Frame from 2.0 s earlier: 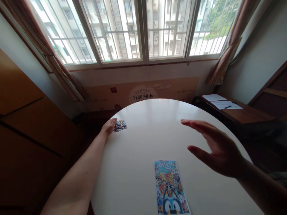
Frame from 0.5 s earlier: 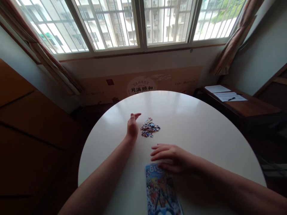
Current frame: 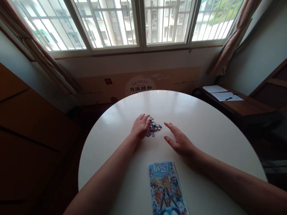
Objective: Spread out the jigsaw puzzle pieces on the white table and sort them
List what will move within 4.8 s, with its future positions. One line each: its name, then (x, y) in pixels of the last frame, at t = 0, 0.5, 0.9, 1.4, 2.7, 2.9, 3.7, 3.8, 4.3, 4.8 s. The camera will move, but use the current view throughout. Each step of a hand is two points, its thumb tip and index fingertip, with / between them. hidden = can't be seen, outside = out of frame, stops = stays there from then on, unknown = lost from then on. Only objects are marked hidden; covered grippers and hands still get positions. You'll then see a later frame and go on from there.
pile of jigsaw puzzle pieces: (153, 127) (155, 129) (162, 134) (160, 142) (160, 142) (160, 142) (160, 142) (160, 142) (165, 141) (166, 145)
Bluey picture card: (166, 191) (166, 191) (166, 191) (166, 191) (177, 200) (180, 211) (176, 209) stops
left hand: (150, 119)/(149, 116) (159, 126)/(158, 122) (166, 133)/(168, 130) (157, 151)/(160, 134) (178, 189)/(164, 180) (182, 201)/(166, 189) (152, 141)/(149, 145) (148, 134)/(148, 133) (167, 142)/(168, 133) (169, 142)/(169, 133)
right hand: (165, 139)/(163, 125) (171, 134)/(166, 128) (172, 124)/(168, 119) (172, 126)/(167, 123) (165, 135)/(161, 131) (165, 134)/(161, 131) (169, 132)/(160, 128) (168, 132)/(161, 126) (175, 122)/(172, 114) (175, 123)/(171, 116)

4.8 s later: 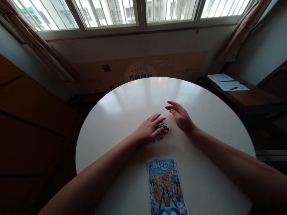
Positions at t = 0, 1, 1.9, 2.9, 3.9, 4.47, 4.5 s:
pile of jigsaw puzzle pieces: (161, 130) (155, 130) stops
left hand: (163, 128)/(165, 119) (148, 126)/(149, 121) (146, 121)/(146, 122) (146, 125)/(149, 125) (146, 124)/(150, 123) (143, 123)/(150, 123) (143, 122)/(150, 122)
right hand: (171, 109)/(168, 103) (167, 138)/(163, 138) (168, 119)/(172, 123) (164, 129)/(161, 125) (159, 133)/(154, 121) (160, 130)/(155, 123) (160, 130)/(155, 123)

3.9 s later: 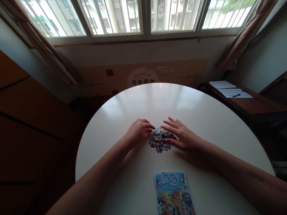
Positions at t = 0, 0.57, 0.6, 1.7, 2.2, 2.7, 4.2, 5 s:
small grayish puzzle piece: hidden hidden hidden hidden hidden (151, 121) hidden (135, 113)
left hand: (152, 131)/(156, 130) (148, 129)/(156, 129) (148, 129)/(156, 129) (154, 131)/(157, 130) (153, 131)/(157, 131) (146, 120)/(149, 121) (137, 116)/(139, 116) (135, 114)/(136, 113)
right hand: (166, 141)/(161, 128) (167, 138)/(161, 131) (167, 138)/(161, 130) (171, 130)/(164, 130) (176, 121)/(170, 123) (175, 122)/(170, 123) (174, 120)/(170, 119) (174, 123)/(169, 122)

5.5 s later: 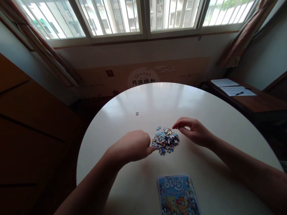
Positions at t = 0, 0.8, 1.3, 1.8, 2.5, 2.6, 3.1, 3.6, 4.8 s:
small blue puzzle piece: hidden hidden hidden hidden (167, 132) (167, 133) (136, 118) (142, 120) (143, 113)
left hand: (153, 147)/(144, 153) (156, 151)/(147, 151) (155, 151)/(148, 151) (159, 153)/(150, 152) (166, 133)/(166, 135) (168, 134)/(167, 136) (135, 117)/(135, 121) (139, 127)/(141, 124) (141, 120)/(135, 113)
right hand: (179, 128)/(173, 130) (166, 152)/(166, 151) (165, 151)/(166, 152) (164, 151)/(164, 152) (172, 135)/(171, 134) (172, 137)/(170, 135) (173, 132)/(170, 132) (171, 137)/(169, 136) (172, 138)/(169, 138)

